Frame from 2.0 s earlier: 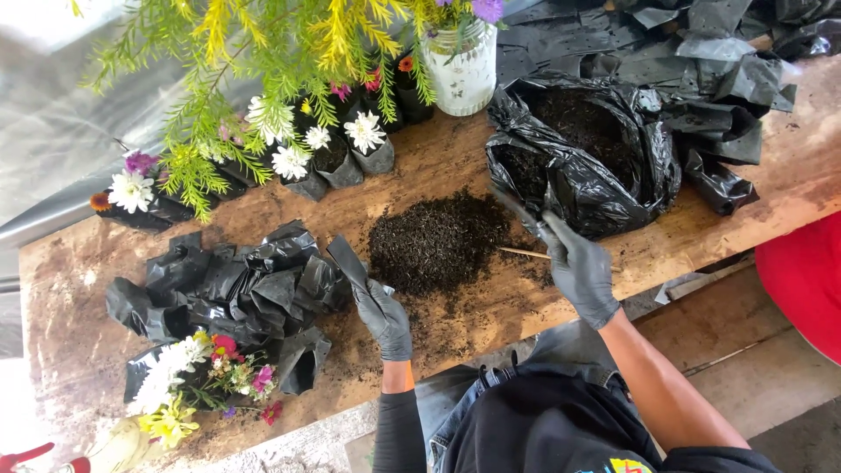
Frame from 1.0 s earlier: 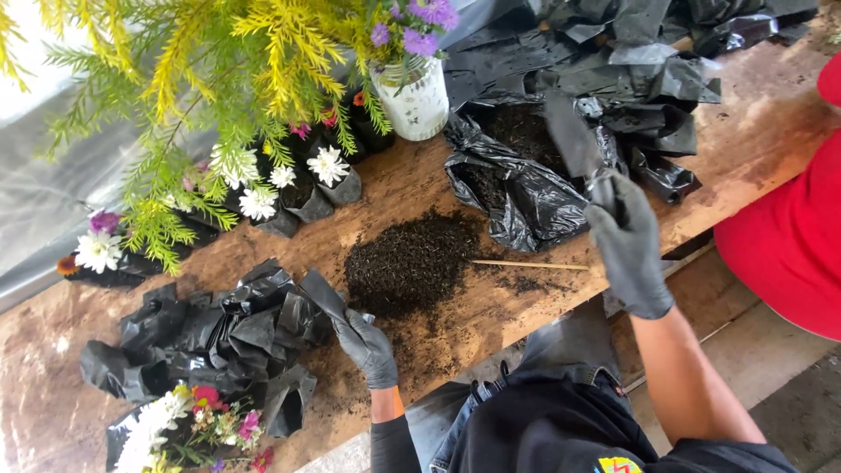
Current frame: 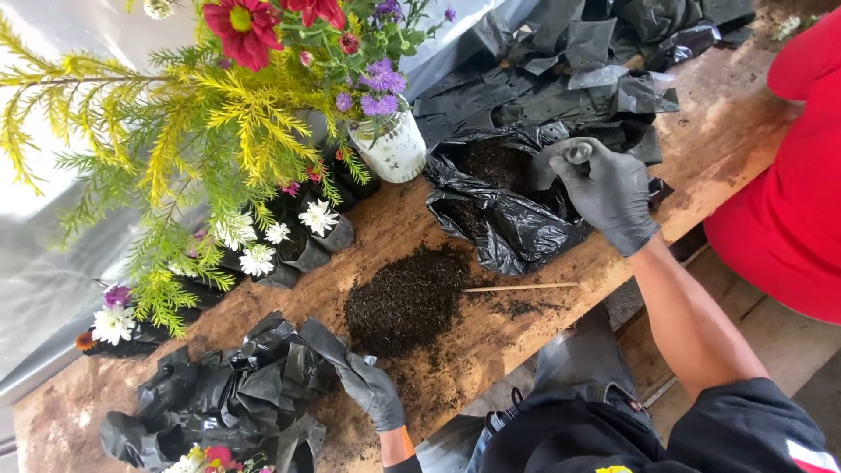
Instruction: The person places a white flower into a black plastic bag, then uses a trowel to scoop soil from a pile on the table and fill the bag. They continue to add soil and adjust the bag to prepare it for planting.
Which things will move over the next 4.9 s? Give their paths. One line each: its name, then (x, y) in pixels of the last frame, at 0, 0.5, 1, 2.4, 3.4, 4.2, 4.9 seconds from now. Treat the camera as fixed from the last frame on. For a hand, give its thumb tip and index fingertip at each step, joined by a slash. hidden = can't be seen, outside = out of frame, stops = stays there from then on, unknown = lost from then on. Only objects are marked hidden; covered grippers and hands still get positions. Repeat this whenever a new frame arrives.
small metal garden trowel: (557, 163) (544, 176) (524, 169) (552, 153) (504, 171) (512, 162) (498, 238)
right hand: (553, 159)/(559, 151) (552, 169)/(555, 167) (530, 168)/(559, 157) (566, 149)/(580, 151) (495, 168)/(495, 162) (529, 155)/(530, 145) (494, 242)/(504, 247)

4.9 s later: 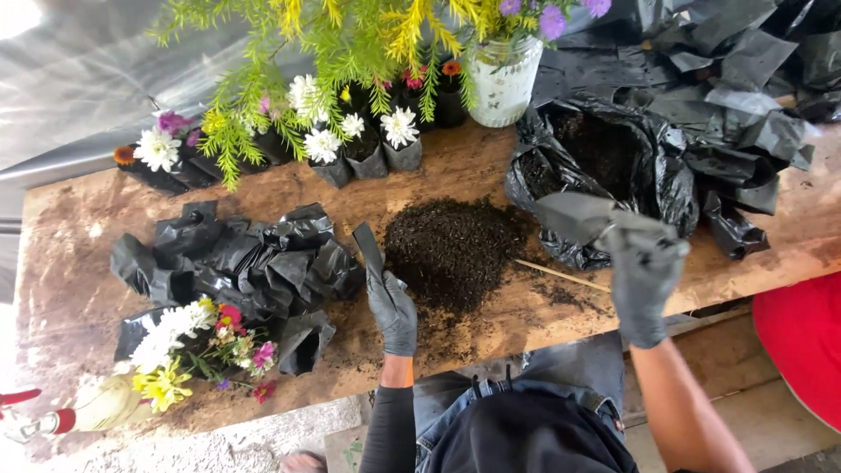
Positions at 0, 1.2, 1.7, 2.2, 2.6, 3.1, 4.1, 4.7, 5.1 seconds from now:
small metal garden trowel: (598, 221) (579, 207) (571, 202) (564, 204) (580, 217) (474, 245) (560, 190) (556, 194) (559, 208)
right hand: (590, 223)/(601, 232) (572, 217)/(579, 210) (562, 206)/(570, 201) (558, 202)/(565, 201) (581, 220)/(596, 227) (485, 266)/(479, 281) (551, 191)/(553, 186) (553, 196)/(560, 195) (553, 211)/(565, 220)

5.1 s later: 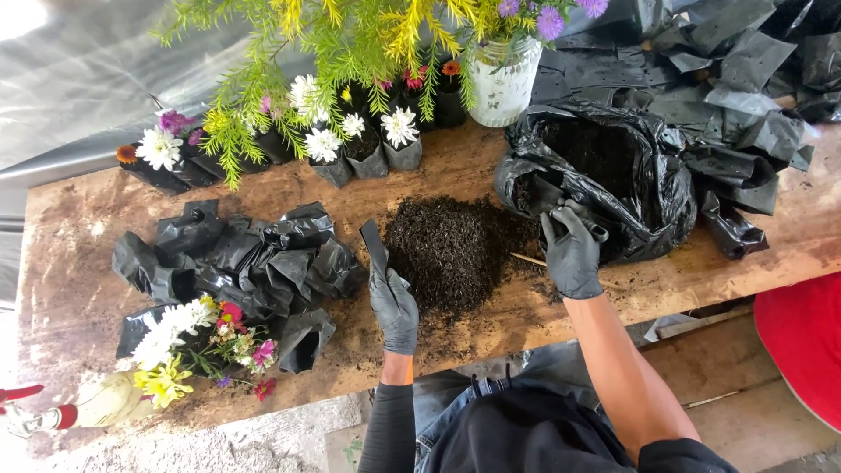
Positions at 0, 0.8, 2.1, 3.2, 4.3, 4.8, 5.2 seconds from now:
small metal garden trowel: (560, 206) (498, 232) (580, 171) (560, 200) (475, 242) (576, 232) (563, 197)
right hand: (554, 209)/(566, 218) (502, 253)/(513, 260) (568, 195)/(561, 184) (560, 202)/(565, 196) (481, 276)/(475, 275) (576, 246)/(581, 233) (544, 208)/(553, 199)

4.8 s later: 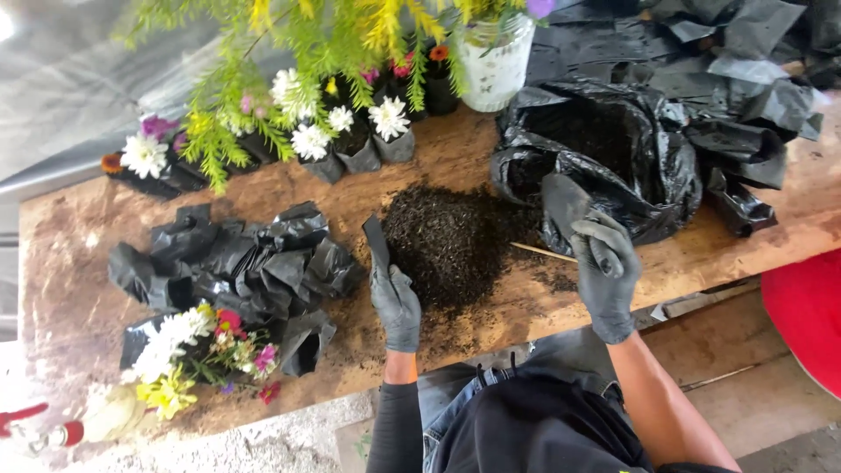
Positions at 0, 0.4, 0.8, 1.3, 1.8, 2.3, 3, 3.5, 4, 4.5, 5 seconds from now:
small metal garden trowel: (578, 221) (563, 183) (555, 204) (558, 234) (532, 226) (562, 215) (553, 211) (548, 218) (487, 243) (634, 168) (619, 181)
right hand: (579, 235)/(583, 221) (544, 196)/(552, 186) (560, 205)/(557, 199) (574, 242)/(571, 235) (527, 254)/(525, 246) (555, 219)/(560, 212) (556, 223)/(560, 213) (554, 225)/(551, 218) (494, 282)/(490, 278) (628, 188)/(634, 180) (611, 188)/(616, 174)

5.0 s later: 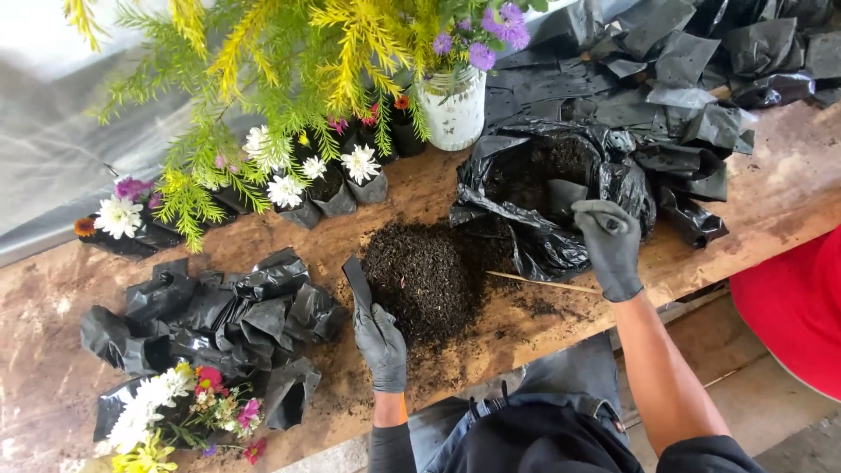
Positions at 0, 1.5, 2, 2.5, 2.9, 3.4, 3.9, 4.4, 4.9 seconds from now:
small metal garden trowel: (578, 205) (451, 254) (433, 216) (416, 274) (453, 266) (454, 285) (460, 281) (509, 278) (544, 261)
left hand: (373, 307)/(356, 286) (369, 308)/(352, 287) (368, 310)/(349, 293) (367, 307)/(349, 286) (367, 307)/(347, 284) (365, 296)/(350, 270) (372, 296)/(355, 278) stops
right hand: (572, 212)/(574, 199) (459, 281)/(458, 275) (438, 227)/(435, 213) (438, 285)/(427, 291) (466, 293)/(459, 297) (476, 322)/(469, 323) (470, 311)/(463, 313) (509, 305)/(498, 303) (543, 282)/(532, 277)

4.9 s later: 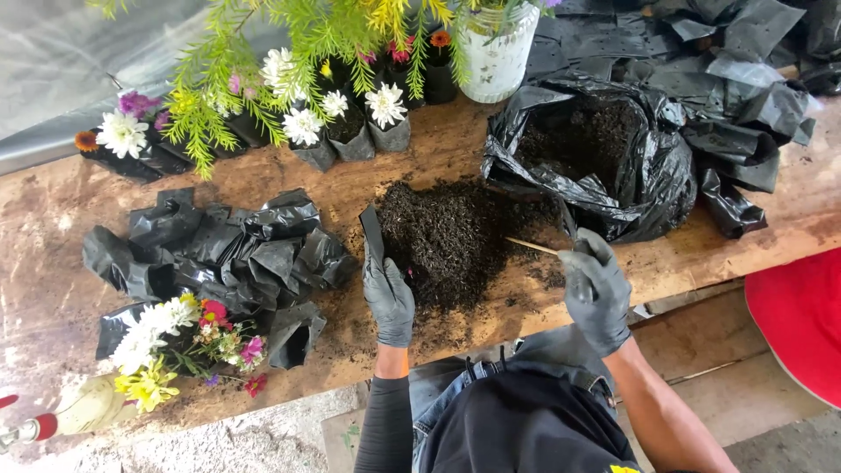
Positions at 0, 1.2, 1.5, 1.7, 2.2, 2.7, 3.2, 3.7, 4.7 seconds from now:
small metal garden trowel: (573, 236) (488, 238) (477, 242) (514, 236) (507, 235) (515, 213) (514, 209) (475, 215) (409, 170)
small folded black plastic planting bag: (372, 235) (370, 236) (366, 235) (364, 235) (364, 237) (365, 236) (365, 235) (358, 239) (341, 248)
left hand: (389, 257)/(376, 236) (384, 256)/(370, 238) (384, 253)/(369, 230) (381, 261)/(364, 240) (377, 260)/(364, 239) (378, 261)/(368, 240) (376, 261)/(365, 239) (372, 264)/(356, 244) (365, 265)/(344, 252)
right hand: (568, 258)/(557, 252) (484, 269)/(473, 268) (484, 295)/(475, 294) (514, 262)/(502, 264) (506, 261)/(498, 261) (514, 239)/(507, 235) (514, 228)/(509, 221) (476, 240)/(468, 245) (421, 159)/(421, 150)

